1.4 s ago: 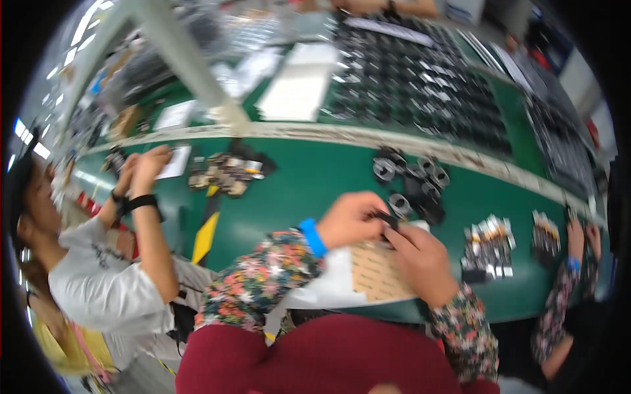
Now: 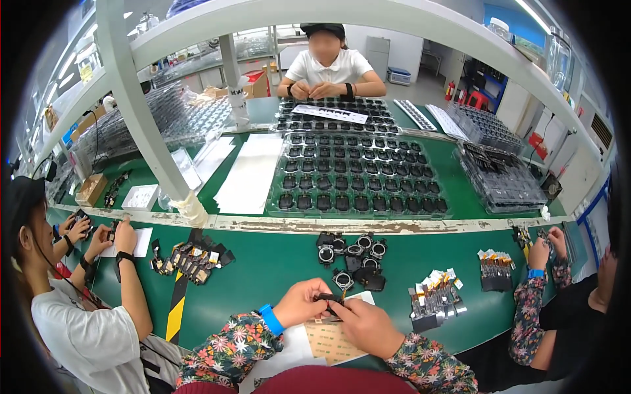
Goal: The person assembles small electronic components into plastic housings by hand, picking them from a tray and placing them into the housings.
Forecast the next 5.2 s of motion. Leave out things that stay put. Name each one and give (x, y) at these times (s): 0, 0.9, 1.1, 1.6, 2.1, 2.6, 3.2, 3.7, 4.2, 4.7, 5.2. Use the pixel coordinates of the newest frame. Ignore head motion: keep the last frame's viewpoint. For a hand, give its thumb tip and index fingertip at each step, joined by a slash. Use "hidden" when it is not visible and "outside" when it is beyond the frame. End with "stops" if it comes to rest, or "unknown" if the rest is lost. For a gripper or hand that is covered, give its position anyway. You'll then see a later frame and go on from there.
metal tweezers: (333, 320) (388, 286) (393, 284) (402, 276) (395, 283) (385, 284) (410, 268) (398, 280) (392, 290) (389, 296) (384, 324)
black plastic housing with flex cable: (330, 299) (345, 296) (343, 298) (337, 285) (344, 323) (348, 325) (350, 322) (347, 288) (349, 287) (349, 285) (348, 294)
small tan adhesive patch: hidden hidden hidden hidden hidden (370, 314) (380, 300) (358, 294) (351, 295) (351, 293) (351, 301)
left hand: (327, 303)/(330, 297) (338, 299)/(342, 293) (336, 300)/(342, 294) (331, 286)/(335, 279) (338, 325)/(348, 323) (343, 327)/(352, 322) (342, 322)/(353, 318) (346, 294)/(348, 287) (346, 296)/(348, 286) (346, 293)/(348, 285) (350, 299)/(352, 293)
right hand: (347, 320)/(334, 305) (376, 288)/(372, 290) (375, 288)/(371, 292) (381, 286)/(384, 281) (378, 298)/(381, 294) (372, 302)/(374, 296) (397, 273)/(396, 270) (391, 278)/(387, 266) (375, 290)/(376, 278) (369, 294)/(369, 284) (373, 311)/(363, 305)

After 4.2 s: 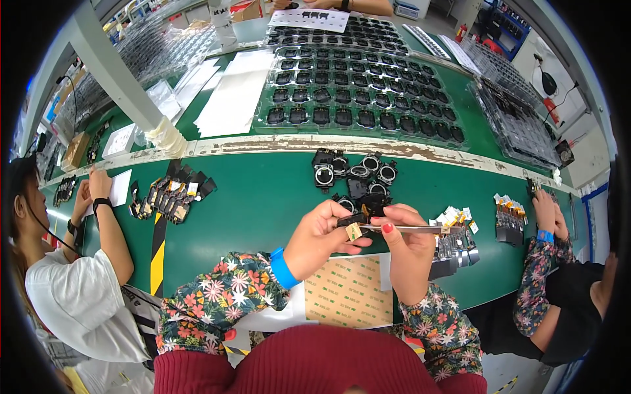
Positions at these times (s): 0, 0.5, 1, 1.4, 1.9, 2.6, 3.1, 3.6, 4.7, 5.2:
metal tweezers: (404, 229) (401, 236) (395, 274) (377, 231) hidden hidden hidden (366, 224) (395, 215) (385, 211)
black plastic housing with flex cable: (352, 221) (351, 218) (349, 230) (359, 237) (362, 237) (361, 238) (352, 219) (354, 236) (344, 234) (276, 189)
left hand: (347, 232)/(351, 219) (348, 228)/(350, 218) (352, 236)/(354, 228) (355, 242)/(360, 231) (354, 242)/(360, 232) (360, 239)/(356, 229) (349, 225)/(351, 215) (352, 248)/(361, 233) (347, 239)/(350, 230) (287, 191)/(290, 175)
right hand: (383, 226)/(385, 212) (377, 231)/(377, 219) (382, 254)/(371, 247) (364, 243)/(370, 229) (366, 242)/(375, 231) (367, 242)/(371, 222) (372, 231)/(374, 215) (361, 241)/(370, 218) (378, 228)/(386, 211) (378, 224)/(381, 217)

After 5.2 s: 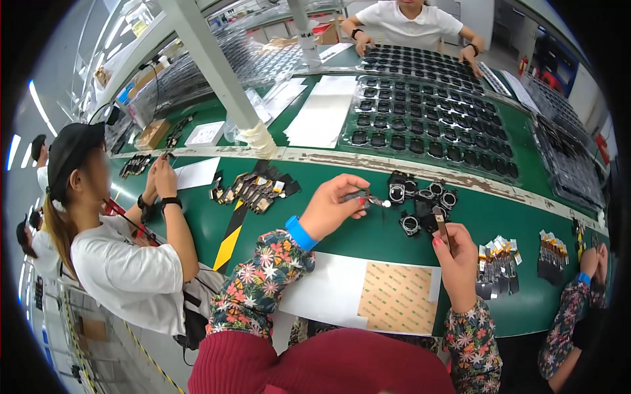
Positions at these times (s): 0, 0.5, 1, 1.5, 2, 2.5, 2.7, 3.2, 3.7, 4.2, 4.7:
metal tweezers: (442, 230) (452, 228) (445, 231) (454, 223) (450, 231) (464, 223) (468, 226) (393, 291) (393, 304) (409, 293) (442, 270)
black plastic housing with flex cable: (355, 197) (367, 184) (288, 205) (285, 207) stops
black plastic housing with silver ring: (396, 192) (396, 192) (396, 192) (396, 192) (392, 198) (388, 203) (406, 226) (405, 237) (407, 239) (412, 230) (412, 233)
small tan adhesive patch: hidden (367, 190) (337, 197) (308, 204) (281, 211) stops
left hand: (363, 202)/(367, 189) (361, 179)/(362, 169) (283, 200)/(281, 194) (336, 190)/(340, 171) (398, 205)/(402, 189) (392, 212)/(397, 192) (405, 233)/(407, 217) (412, 241)/(410, 233) (413, 233)/(412, 233) (414, 224)/(417, 221) (415, 243)/(416, 236)
right hand: (435, 240)/(438, 235) (443, 239)/(444, 236) (438, 241)/(438, 239) (442, 236)/(440, 235) (440, 242)/(438, 242) (452, 232)/(448, 230) (457, 232)/(455, 231) (403, 289)/(390, 281) (403, 299)/(386, 283) (411, 287)/(398, 273) (435, 260)/(433, 253)

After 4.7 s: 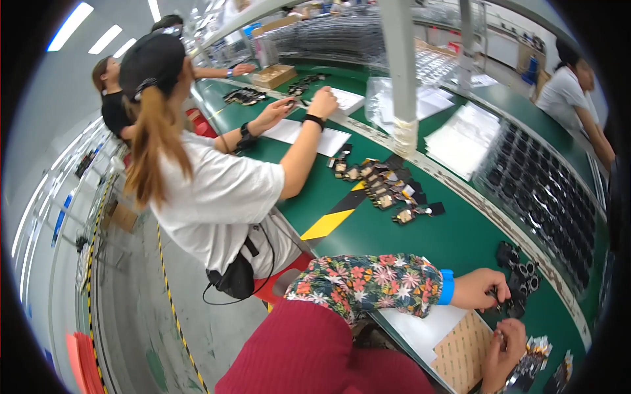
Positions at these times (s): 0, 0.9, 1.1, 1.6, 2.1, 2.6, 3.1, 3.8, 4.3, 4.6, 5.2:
metal tweezers: (503, 341) (521, 340) (509, 340) (561, 333) (543, 306) (531, 312) (526, 316) (475, 330) (472, 330) (468, 331) (474, 333)
black plastic housing with silver ring: (496, 295) (484, 311) (483, 306) (491, 296) (493, 290) (496, 290) (491, 288) (494, 303) (495, 303) (491, 302) (488, 309)
flex cable with black tab: hidden hidden hidden (531, 351) (515, 321) (499, 324) (497, 321) (486, 323) (485, 323) (490, 320) (501, 314)
left hand: (493, 305)/(497, 300) (478, 309)/(487, 308) (478, 304)/(486, 304) (485, 297)/(497, 294) (486, 290)/(492, 285) (485, 288)/(489, 284) (480, 288)/(487, 286) (478, 305)/(488, 303) (481, 304)/(490, 305) (480, 305)/(488, 304) (482, 309)/(484, 307)
right hand: (503, 330)/(505, 323) (515, 349)/(522, 350) (514, 353)/(518, 351) (551, 331)/(550, 331) (530, 305)/(528, 298) (512, 312)/(512, 302) (508, 316)/(511, 310) (487, 331)/(493, 312) stops

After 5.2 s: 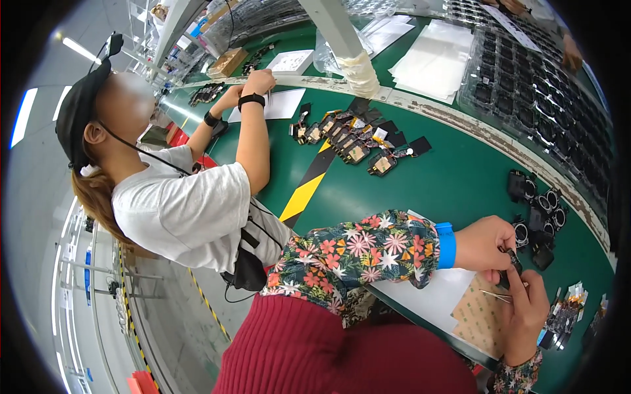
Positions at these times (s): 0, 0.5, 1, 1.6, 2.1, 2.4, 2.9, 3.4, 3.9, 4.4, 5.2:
metal tweezers: (498, 295) (581, 279) (562, 291) (554, 296) (570, 300) (582, 289) (564, 274) (560, 282) (543, 306) (539, 302) (531, 272)
black plastic housing with silver ring: (511, 268) (520, 248) (508, 252) (505, 249) (504, 248) (506, 248) (518, 251) (518, 255) (520, 259) (513, 255) (514, 264)
small tan adhesive patch: hidden hidden (520, 330) (520, 330) (532, 332) (554, 303) (524, 272) (524, 271) (523, 270) (519, 273) (514, 276)
left hand: (505, 265)/(507, 260) (514, 249)/(513, 236) (505, 251)/(510, 245) (502, 247)/(505, 244) (502, 248)/(506, 242) (503, 249)/(507, 243) (510, 259)/(516, 248) (511, 261)/(516, 253) (512, 260)/(517, 254) (509, 260)/(515, 253) (510, 267)/(513, 262)
right hand: (515, 297)/(516, 267) (563, 281)/(555, 270) (545, 294)/(542, 293) (540, 302)/(537, 302) (562, 302)/(557, 302) (588, 281)/(583, 275) (560, 263)/(554, 252) (550, 268)/(550, 258) (531, 282)/(537, 276) (533, 282)/(546, 275) (518, 272)/(528, 268)

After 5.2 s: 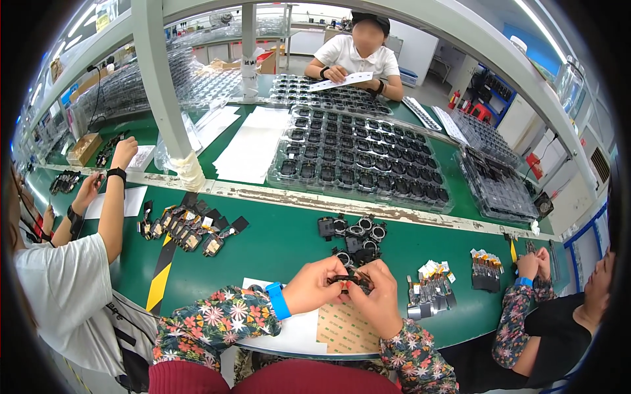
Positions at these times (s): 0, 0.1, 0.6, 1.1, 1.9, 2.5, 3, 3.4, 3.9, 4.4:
metal tweezers: (363, 279) (363, 280) (371, 270) (328, 299) (342, 285) (357, 254) (361, 253) (465, 265) (403, 284) (425, 270)
black plastic housing with silver ring: (345, 281) (345, 282) (316, 238) (223, 245) hidden hidden hidden hidden hidden hidden
flex cable with black tab: (362, 285) (362, 286) (339, 242) (244, 244) (240, 234) (240, 234) (240, 234) hidden hidden hidden
left hand: (343, 285)/(344, 280) (345, 285)/(347, 281) (318, 241)/(319, 230) (219, 248)/(224, 233) (241, 235)/(228, 213) (245, 229)/(234, 216) (238, 232)/(230, 224) (262, 239)/(266, 226) (338, 269)/(348, 260) (337, 271)/(347, 258)
right hand: (352, 284)/(359, 278) (353, 284)/(359, 278) (358, 278)/(364, 269) (342, 301)/(338, 295) (345, 288)/(349, 285) (358, 263)/(355, 259) (360, 263)/(358, 258) (449, 266)/(447, 261) (404, 295)/(414, 291) (428, 278)/(432, 278)

